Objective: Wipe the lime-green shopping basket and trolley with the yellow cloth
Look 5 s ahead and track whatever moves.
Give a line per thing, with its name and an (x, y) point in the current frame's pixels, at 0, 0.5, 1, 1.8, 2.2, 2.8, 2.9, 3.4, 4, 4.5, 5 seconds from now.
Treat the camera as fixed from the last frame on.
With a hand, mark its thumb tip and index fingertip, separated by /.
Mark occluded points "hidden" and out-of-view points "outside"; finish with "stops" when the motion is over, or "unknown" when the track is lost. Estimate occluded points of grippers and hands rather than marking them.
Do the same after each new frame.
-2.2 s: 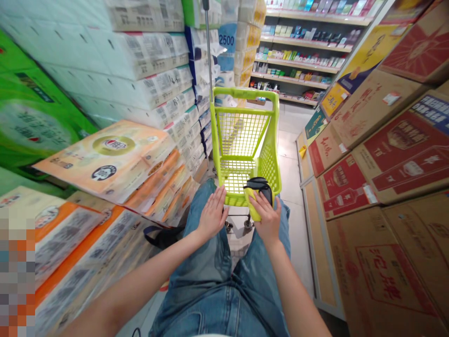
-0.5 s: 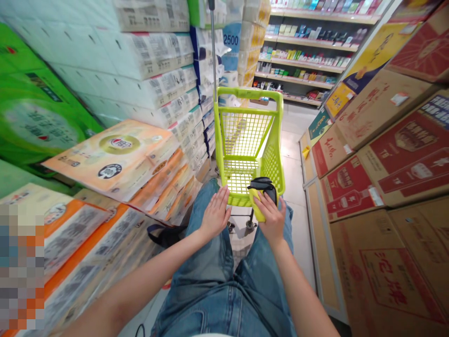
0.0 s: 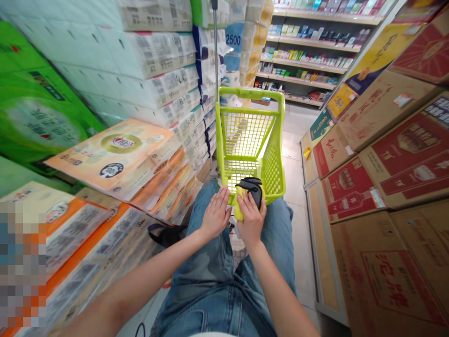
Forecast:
lime-green shopping trolley: (250, 151) (250, 151) (250, 151) (250, 152) (251, 152) (259, 149) (261, 148) (273, 135) (287, 152) (297, 165) (305, 171)
yellow and dark grey cloth: (247, 196) (282, 195) (239, 194) (242, 195) (279, 194) (277, 188) (275, 186) (264, 166) (247, 170) (288, 183) (291, 189)
right hand: (243, 211)/(237, 196) (281, 209)/(274, 197) (233, 209)/(226, 195) (238, 212)/(231, 196) (280, 207)/(272, 194) (281, 202)/(272, 188) (277, 199)/(268, 185) (256, 173)/(255, 163) (241, 178)/(239, 164) (289, 194)/(283, 178) (291, 203)/(285, 184)

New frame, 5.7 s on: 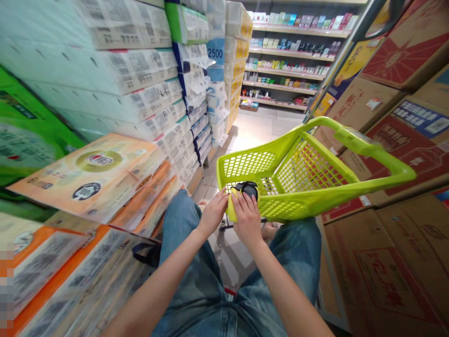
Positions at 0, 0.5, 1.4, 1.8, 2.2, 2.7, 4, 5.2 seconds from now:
yellow and dark grey cloth: (241, 198) (291, 194) (286, 196) (249, 203) (294, 194) (262, 203) (248, 206) (275, 201)
left hand: (228, 203)/(235, 196) (233, 213)/(235, 196) (237, 221)/(236, 204) (237, 223)/(236, 205) (236, 221)/(235, 205) (234, 222)/(236, 206) (237, 226)/(237, 208) (239, 227)/(239, 210)
right hand: (237, 214)/(231, 195) (291, 204)/(284, 189) (283, 209)/(277, 192) (244, 217)/(240, 200) (291, 206)/(286, 190) (262, 216)/(255, 199) (244, 221)/(239, 204) (270, 214)/(266, 199)

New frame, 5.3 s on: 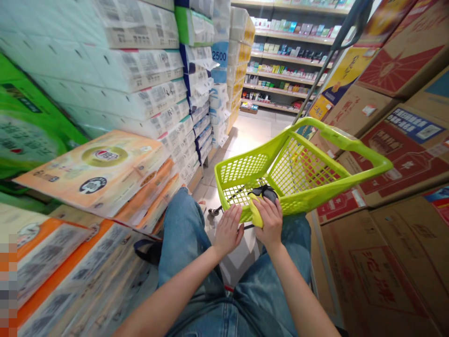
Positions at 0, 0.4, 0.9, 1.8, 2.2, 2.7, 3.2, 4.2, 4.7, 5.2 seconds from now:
lime-green shopping trolley: (281, 175) (282, 176) (282, 173) (275, 163) (268, 157) (267, 158) (265, 160) (260, 166) (263, 164) (263, 163)
yellow and dark grey cloth: (261, 202) (289, 196) (284, 193) (258, 173) (248, 166) (254, 171) (251, 173) (225, 195) (249, 188) (272, 179)
left hand: (240, 225)/(241, 208) (234, 219)/(243, 207) (229, 210)/(240, 201) (213, 177)/(218, 172) (212, 175)/(212, 165) (214, 187)/(213, 172) (213, 189)/(211, 173) (217, 212)/(216, 193) (224, 210)/(223, 191) (222, 207)/(223, 189)
right hand: (257, 217)/(252, 201) (288, 209)/(280, 193) (283, 205)/(275, 190) (256, 183)/(250, 168) (250, 175)/(241, 162) (255, 181)/(245, 167) (254, 182)/(243, 168) (225, 212)/(215, 195) (246, 203)/(240, 185) (273, 194)/(266, 177)

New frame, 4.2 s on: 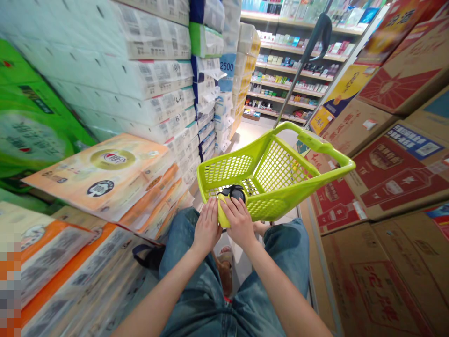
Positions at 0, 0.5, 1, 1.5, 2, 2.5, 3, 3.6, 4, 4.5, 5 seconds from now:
yellow and dark grey cloth: (229, 203) (253, 197) (276, 189) (241, 198) (235, 199) (263, 192) (254, 195) (243, 199) (239, 198) (267, 191) (272, 190)
left hand: (220, 220)/(221, 200) (227, 217)/(227, 199) (226, 215)/(227, 196) stops
right hand: (228, 220)/(219, 202) (250, 212)/(244, 194) (277, 204)/(270, 186) (244, 215)/(235, 197) (233, 216)/(226, 199) (262, 206)/(257, 190) (257, 208)/(250, 193) (247, 214)/(238, 200) (237, 213)/(232, 198) (263, 204)/(257, 189) (273, 203)/(266, 188)

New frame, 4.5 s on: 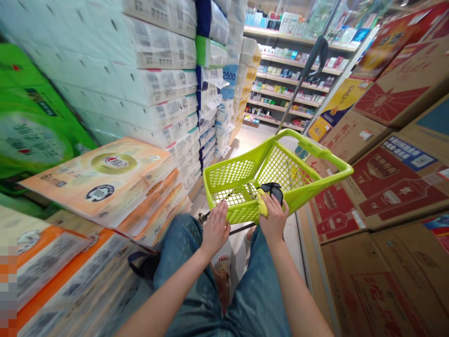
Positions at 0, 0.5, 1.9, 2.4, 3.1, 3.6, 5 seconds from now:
yellow and dark grey cloth: (269, 198) (273, 197) (274, 195) (270, 197) (271, 198) (244, 204) (252, 203)
right hand: (264, 211)/(258, 196) (274, 210)/(267, 195) (276, 210)/(268, 197) (272, 210)/(263, 198) (268, 212)/(263, 199) (245, 219)/(238, 205) (254, 218)/(247, 205)

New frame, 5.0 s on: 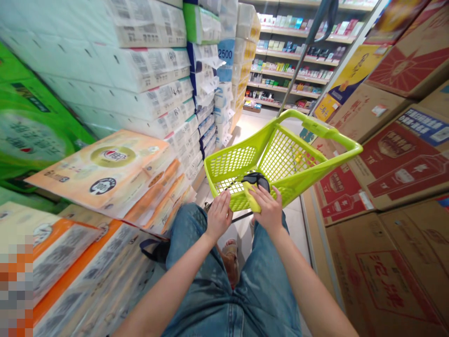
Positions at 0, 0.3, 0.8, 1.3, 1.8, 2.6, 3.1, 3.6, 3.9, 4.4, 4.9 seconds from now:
yellow and dark grey cloth: (255, 189) (259, 187) (276, 183) (262, 186) (241, 192) (252, 189) (241, 192) (262, 186) (250, 190) (240, 193) (261, 186)
right hand: (258, 204)/(250, 191) (256, 200)/(250, 187) (275, 195)/(268, 183) (265, 200)/(257, 187) (238, 209)/(230, 195) (254, 204)/(245, 191) (237, 208)/(229, 195) (258, 200)/(252, 186) (252, 204)/(243, 191) (236, 209)/(228, 195) (258, 200)/(251, 186)

